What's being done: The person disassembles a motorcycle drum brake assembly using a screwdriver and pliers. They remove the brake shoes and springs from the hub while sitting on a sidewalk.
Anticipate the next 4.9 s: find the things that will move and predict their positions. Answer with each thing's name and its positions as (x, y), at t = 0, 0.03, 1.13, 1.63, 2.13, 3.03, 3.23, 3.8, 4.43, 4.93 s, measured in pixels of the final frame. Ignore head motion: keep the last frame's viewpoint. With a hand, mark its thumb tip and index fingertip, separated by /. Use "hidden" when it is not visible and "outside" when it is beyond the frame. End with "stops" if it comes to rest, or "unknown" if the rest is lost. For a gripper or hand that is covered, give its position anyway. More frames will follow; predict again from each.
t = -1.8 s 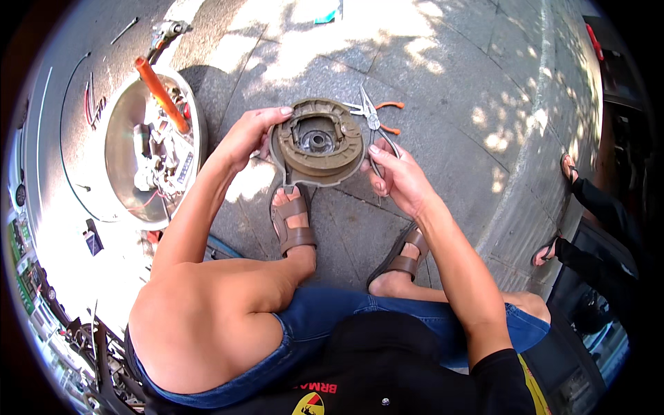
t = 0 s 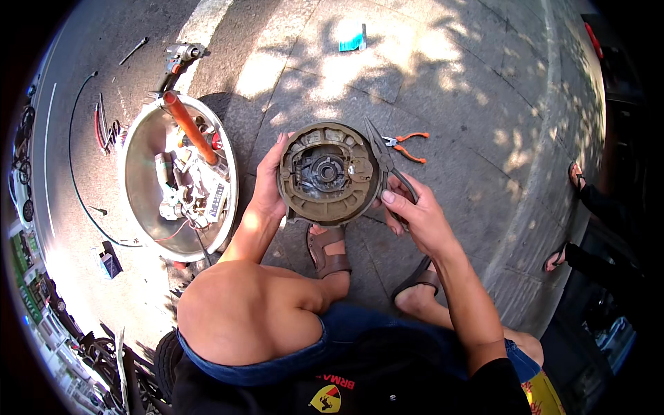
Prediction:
round drum brake backing plate: (328, 173) (328, 174) (330, 179) (324, 180) (323, 178) (341, 196) (343, 200) (346, 212) (350, 214) (348, 218)
pair of brake shoes with springs: (327, 172) (327, 173) (329, 176) (325, 186) (325, 182) (339, 189) (342, 195) (347, 212) (353, 214) (350, 219)
black-handled needle-nose pliers: (386, 163) (386, 163) (388, 161) (384, 170) (385, 164) (434, 192) (434, 194) (441, 214) (440, 220) (433, 228)
left hand: (282, 133)/(311, 134) (280, 133)/(311, 135) (288, 143)/(309, 142) (272, 145)/(293, 136) (269, 142)/(295, 137) (300, 154)/(327, 153) (304, 153)/(332, 154) (310, 159)/(336, 161) (315, 163)/(334, 163) (316, 163)/(332, 165)
right hand: (385, 191)/(382, 189) (385, 191)/(381, 189) (389, 194)/(385, 194) (382, 205)/(384, 199) (390, 192)/(386, 195) (445, 217)/(451, 200) (458, 209)/(455, 193) (469, 224)/(468, 215) (466, 230)/(460, 216) (457, 236)/(458, 231)

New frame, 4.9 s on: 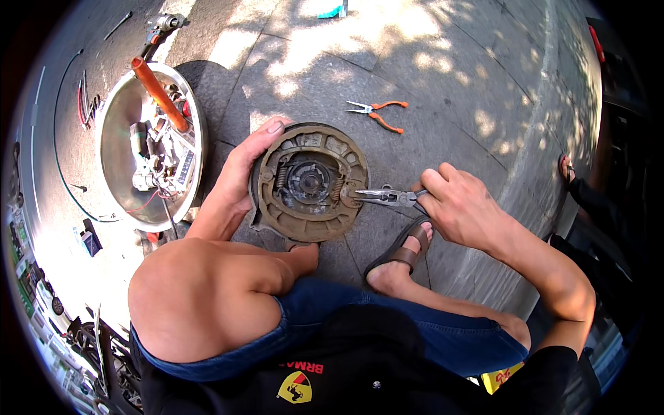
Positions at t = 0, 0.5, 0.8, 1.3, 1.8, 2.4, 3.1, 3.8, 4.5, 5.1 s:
round drum brake backing plate: (309, 183) (296, 167) (291, 141) (278, 142) (278, 141) (279, 143) stops
pair of brake shoes with springs: (311, 184) (298, 168) (294, 134) (280, 138) (281, 136) (280, 140) (276, 144) stops
black-handled needle-nose pliers: (405, 198) (381, 177) (365, 141) (337, 162) (335, 157) (331, 153) (327, 159) (323, 167) (327, 165) (325, 151)
left hand: (276, 123)/(295, 126) (273, 115)/(292, 120) (272, 97)/(292, 111) (244, 108)/(257, 114) (248, 129)/(248, 123) (248, 125)/(259, 130) (243, 127)/(255, 128) stops
right hand: (432, 208)/(434, 204) (408, 185)/(408, 181) (379, 160)/(383, 149) (338, 175)/(351, 174) (338, 168)/(347, 168) (340, 166)/(343, 160) (347, 170)/(348, 169) (342, 176)/(342, 168) (346, 177)/(346, 168) (348, 155)/(345, 150)

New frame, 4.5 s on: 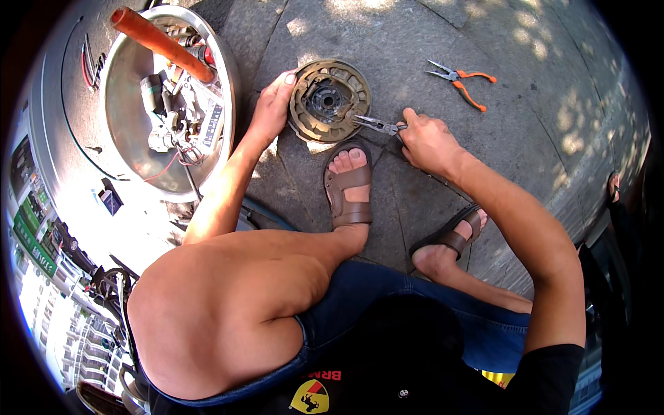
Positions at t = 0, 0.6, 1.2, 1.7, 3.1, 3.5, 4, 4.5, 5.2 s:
round drum brake backing plate: (329, 101) (327, 100) (321, 106) (324, 103) (347, 110) (351, 112) (351, 111) (347, 111) (339, 113)
pair of brake shoes with springs: (330, 101) (328, 100) (318, 108) (321, 104) (353, 118) (361, 121) (360, 121) (354, 117) (343, 115)
black-handled needle-nose pliers: (388, 128) (389, 113) (391, 155) (388, 143) (377, 158) (389, 166) (399, 153) (397, 140) (394, 129)
left hand: (292, 76)/(305, 72) (290, 75)/(302, 71) (282, 83)/(295, 77) (283, 81)/(296, 75) (327, 100)/(327, 81) (336, 114)/(338, 86) (337, 115)/(339, 86) (329, 101)/(331, 79) (307, 95)/(315, 85)
right hand: (409, 147)/(410, 135) (416, 122)/(414, 116) (394, 180)/(401, 172) (399, 166)/(404, 158) (383, 181)/(392, 181) (395, 186)/(402, 185) (402, 172)/(407, 182) (402, 151)/(409, 172) (408, 136)/(421, 156)

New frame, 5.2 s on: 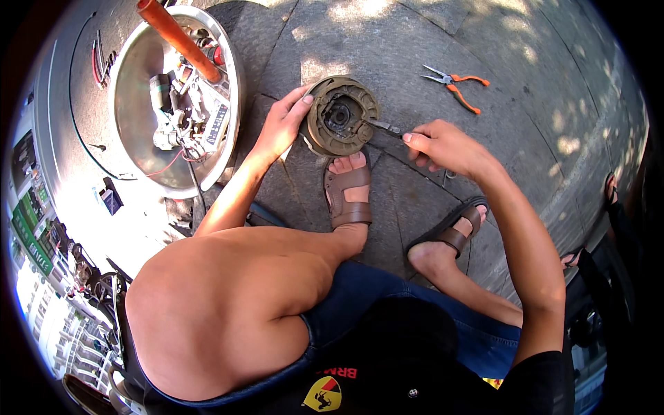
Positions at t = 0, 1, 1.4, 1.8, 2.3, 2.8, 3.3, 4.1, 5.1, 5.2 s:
round drum brake backing plate: (340, 115) (338, 118) (338, 120) (337, 121) (340, 119) (341, 120) (346, 107) (323, 124) (337, 113) (341, 113)
pair of brake shoes with springs: (344, 117) (341, 119) (340, 121) (339, 121) (341, 121) (342, 120) (347, 111) (324, 128) (333, 116) (338, 118)
black-handled needle-nose pliers: (393, 130) (391, 136) (388, 148) (372, 153) (367, 116) (365, 110) (379, 104) (353, 137) (361, 128) (364, 127)
left hand: (311, 97)/(319, 88) (306, 95)/(311, 93) (305, 96)/(312, 94) (305, 97)/(311, 95) (305, 95)/(312, 92) (307, 96)/(312, 91) (330, 76)/(332, 70) (336, 88)/(324, 85) (347, 74)/(335, 72) (353, 73)/(338, 71)
right hand: (407, 136)/(420, 156) (399, 150)/(410, 163) (393, 157)/(402, 152) (389, 173)/(395, 167) (374, 131)/(386, 141) (371, 122)/(389, 136) (386, 110)/(394, 126) (359, 141)/(352, 158) (352, 145)/(347, 155) (351, 151)/(349, 157)

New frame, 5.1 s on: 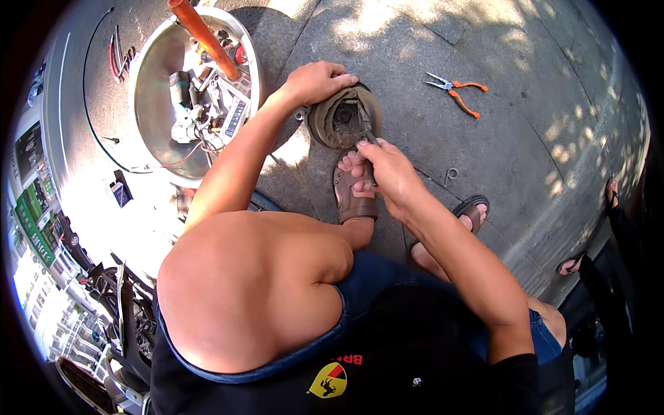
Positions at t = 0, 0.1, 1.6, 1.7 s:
round drum brake backing plate: (345, 115) (350, 116) (337, 54) (337, 55)
pair of brake shoes with springs: (342, 118) (347, 120) (454, 126) (458, 125)
black-handled needle-nose pliers: (367, 129) (370, 128) (399, 131) (399, 131)
left hand: (356, 80)/(344, 78) (361, 78)/(347, 77) (295, 74)/(296, 57) (291, 71)/(295, 57)
right hand: (359, 143)/(354, 153) (358, 149)/(356, 155) (464, 128)/(468, 108) (466, 128)/(472, 108)

